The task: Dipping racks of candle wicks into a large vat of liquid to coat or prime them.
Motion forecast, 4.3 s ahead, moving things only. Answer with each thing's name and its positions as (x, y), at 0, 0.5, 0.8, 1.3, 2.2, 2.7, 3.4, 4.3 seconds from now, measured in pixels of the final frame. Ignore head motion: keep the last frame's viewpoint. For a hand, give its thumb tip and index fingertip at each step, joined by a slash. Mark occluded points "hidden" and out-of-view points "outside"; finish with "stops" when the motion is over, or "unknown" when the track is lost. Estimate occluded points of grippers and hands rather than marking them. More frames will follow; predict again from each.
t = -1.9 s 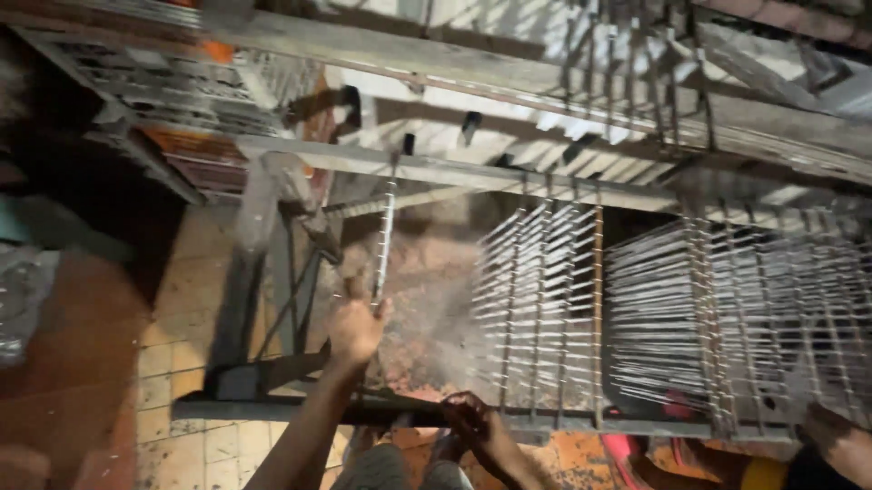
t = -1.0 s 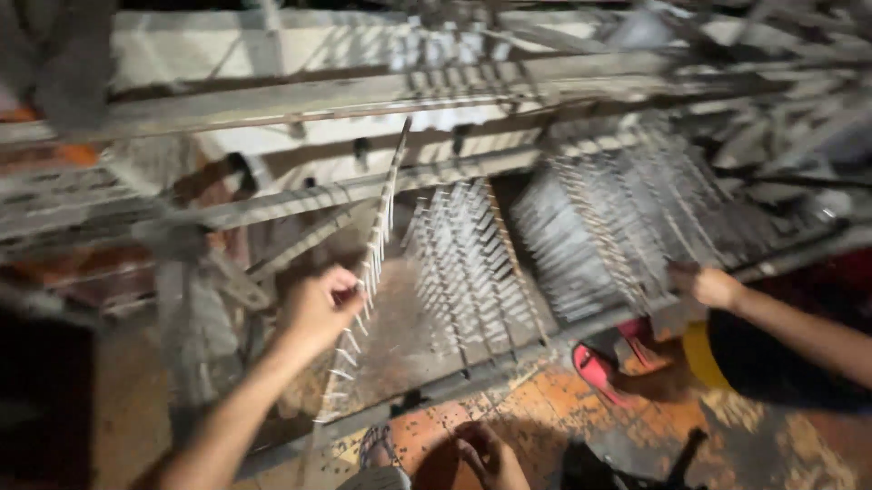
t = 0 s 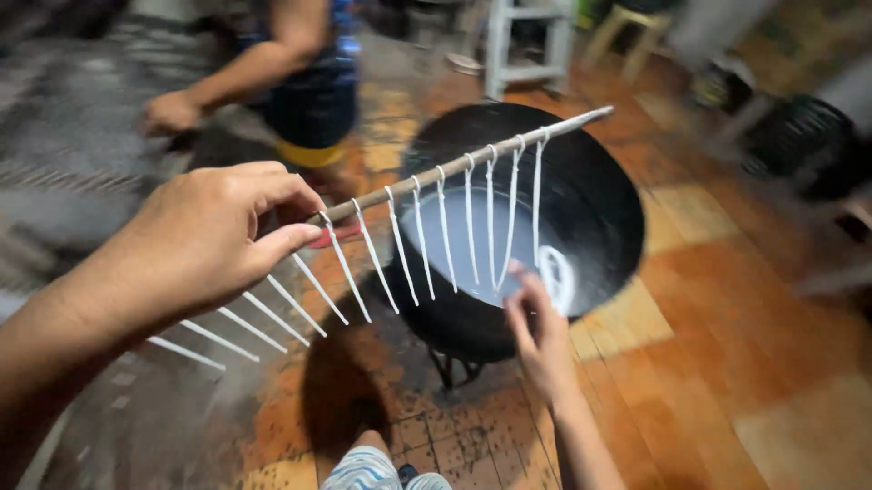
wooden rod with hanging white wicks: (327, 225) (531, 132) (582, 69) (606, 43) (514, 151) (482, 243) (480, 254) (555, 113)
left hand: (314, 236)/(315, 223) (522, 140)/(518, 132) (575, 77)/(571, 69) (601, 48)/(596, 44) (505, 155)/(501, 149) (469, 249)/(467, 250) (469, 257)/(468, 259) (546, 120)/(539, 110)
right hand: (508, 303)/(507, 271) (619, 260)/(639, 236) (607, 235)/(608, 209) (659, 198)/(654, 193) (558, 151)/(555, 147) (514, 236)/(510, 238) (514, 247)/(512, 249) (622, 114)/(619, 106)

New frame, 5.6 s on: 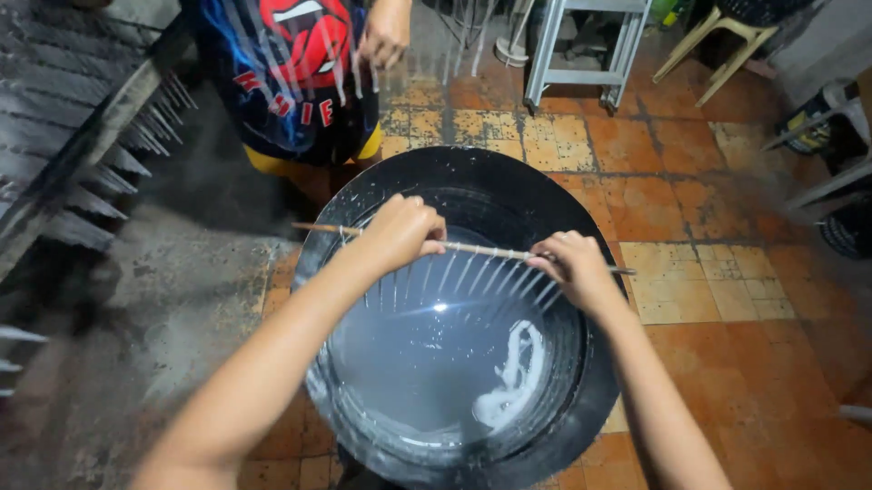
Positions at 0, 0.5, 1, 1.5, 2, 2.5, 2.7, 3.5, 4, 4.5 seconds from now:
wooden rod with hanging white wicks: (463, 249) (437, 279) (431, 330) (437, 307) (455, 258) (485, 261) (493, 268) (491, 294) (463, 341) (483, 354)
left hand: (441, 252)/(438, 240) (423, 285)/(419, 279) (413, 333)/(411, 327) (417, 306)/(413, 302) (438, 261)/(423, 252) (464, 265)/(450, 250) (473, 272)/(455, 257) (471, 304)/(462, 272) (370, 343)/(370, 331) (427, 393)/(426, 396)
right hand: (528, 264)/(532, 257) (476, 287)/(481, 287) (463, 335)/(467, 333) (472, 314)/(476, 312) (528, 282)/(534, 275) (630, 297)/(628, 280) (645, 314)/(644, 290) (591, 318)/(586, 300) (559, 356)/(551, 343) (565, 365)/(556, 350)

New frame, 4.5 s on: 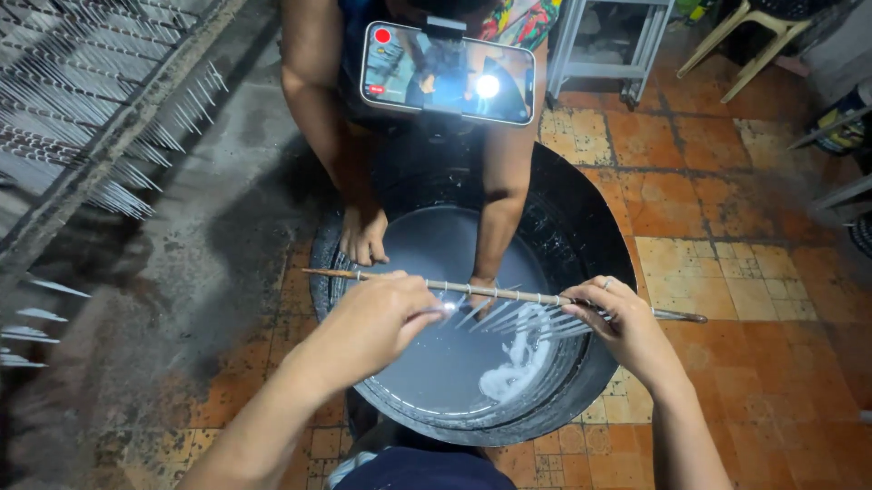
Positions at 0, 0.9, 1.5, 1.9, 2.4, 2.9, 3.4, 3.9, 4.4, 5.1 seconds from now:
wooden rod with hanging white wicks: (490, 294) (503, 314) (477, 322) (467, 254) (450, 287) (444, 303) (449, 287) (468, 255) (488, 236) (499, 241)
left hand: (437, 320)/(437, 324) (470, 329)/(467, 313) (454, 324)/(451, 318) (447, 254)/(444, 254) (427, 282)/(429, 286) (423, 295)/(425, 299) (425, 278)/(425, 280) (438, 255)/(434, 246) (457, 237)/(445, 230) (478, 238)/(465, 231)
right hand: (566, 311)/(559, 298) (572, 330)/(565, 320) (526, 336)/(528, 323) (505, 263)/(507, 256) (478, 290)/(481, 290) (471, 307)/(474, 306) (480, 294)/(487, 291) (531, 274)/(536, 264) (598, 266)/(596, 248) (616, 268)/(616, 253)

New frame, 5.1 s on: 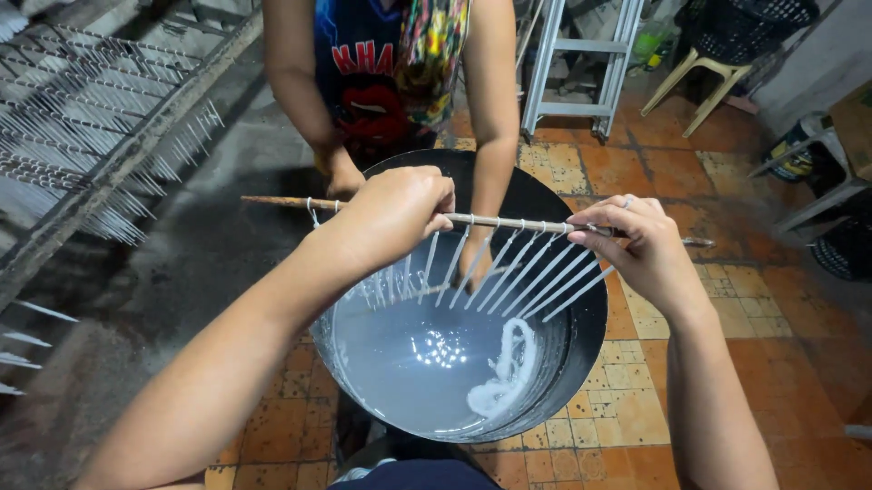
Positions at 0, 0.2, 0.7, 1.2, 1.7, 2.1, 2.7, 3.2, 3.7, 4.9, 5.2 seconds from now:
wooden rod with hanging white wicks: (471, 222) (475, 227) (480, 244) (470, 320) (448, 300) (435, 294) (434, 318) (452, 255) (471, 198) (490, 198) (497, 202)
left hand: (453, 221)/(442, 216) (454, 227)/(444, 221) (466, 245)/(456, 237) (447, 325)/(444, 314) (430, 291)/(430, 295) (423, 291)/(425, 296) (413, 309)/(415, 314) (426, 245)/(428, 248) (436, 193)/(441, 183) (452, 204)/(441, 194) (457, 212)/(446, 190)
right hand: (573, 239)/(571, 225) (574, 241)/(573, 225) (566, 263)/(566, 245) (531, 334)/(534, 325) (487, 310)/(495, 307) (472, 303)/(475, 300) (460, 327)/(464, 323) (496, 257)/(499, 260) (545, 209)/(550, 203) (591, 219)/(589, 206) (589, 223)/(592, 211)

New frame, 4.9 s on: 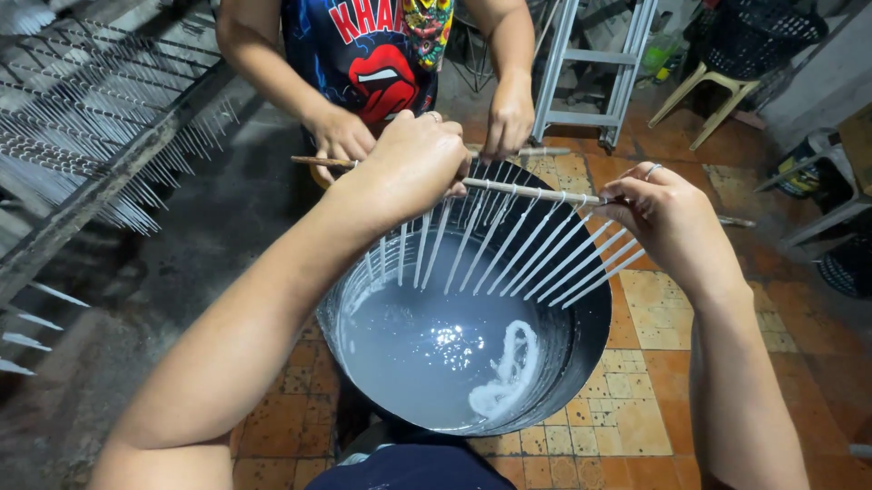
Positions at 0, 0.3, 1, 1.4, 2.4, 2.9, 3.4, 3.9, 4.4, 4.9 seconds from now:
wooden rod with hanging white wicks: (504, 189) (511, 193) (513, 222) (510, 247) (458, 311) (446, 284) (436, 322) (447, 276) (468, 203) (483, 174)
left hand: (467, 194)/(455, 184) (471, 202)/(461, 180) (485, 223)/(480, 216) (479, 247)/(482, 247) (442, 304)/(440, 307) (432, 279)/(435, 282) (420, 317)/(420, 318) (430, 272)/(432, 275) (443, 197)/(447, 195) (461, 175)/(455, 161)
right hand: (603, 211)/(602, 199) (601, 215)/(604, 204) (595, 243)/(596, 230) (584, 269)/(586, 252) (499, 319)/(505, 314) (478, 292)/(483, 288) (461, 331)/(463, 328) (480, 284)/(484, 282) (530, 220)/(531, 211) (560, 192)/(561, 182)

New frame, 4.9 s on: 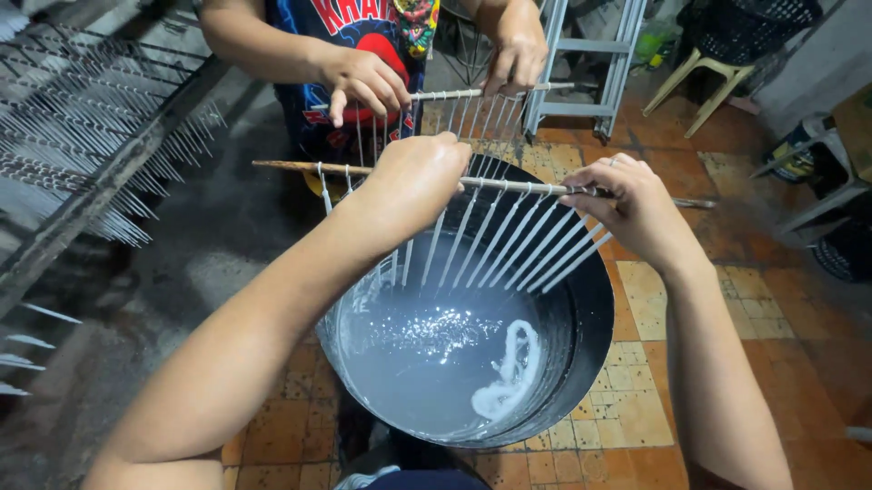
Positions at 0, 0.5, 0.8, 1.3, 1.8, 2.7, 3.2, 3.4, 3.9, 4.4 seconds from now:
wooden rod with hanging white wicks: (484, 185) (489, 193) (492, 207) (489, 232) (476, 295) (451, 303) (441, 313) (435, 333) (442, 288) (449, 218)
left hand: (460, 187)/(454, 172) (477, 202)/(471, 181) (439, 208)/(429, 196) (462, 242)/(441, 217) (450, 301)/(443, 289) (433, 306)/(431, 300) (421, 308)/(421, 309) (414, 325)/(416, 328) (420, 281)/(420, 283) (430, 221)/(430, 212)
right hand: (566, 203)/(566, 192) (579, 218)/(576, 206) (579, 231)/(575, 218) (572, 248)/(567, 238) (542, 306)/(540, 294) (502, 312)/(503, 304) (476, 322)/(477, 318) (470, 340)/(472, 339) (485, 293)/(485, 291) (536, 235)/(534, 231)

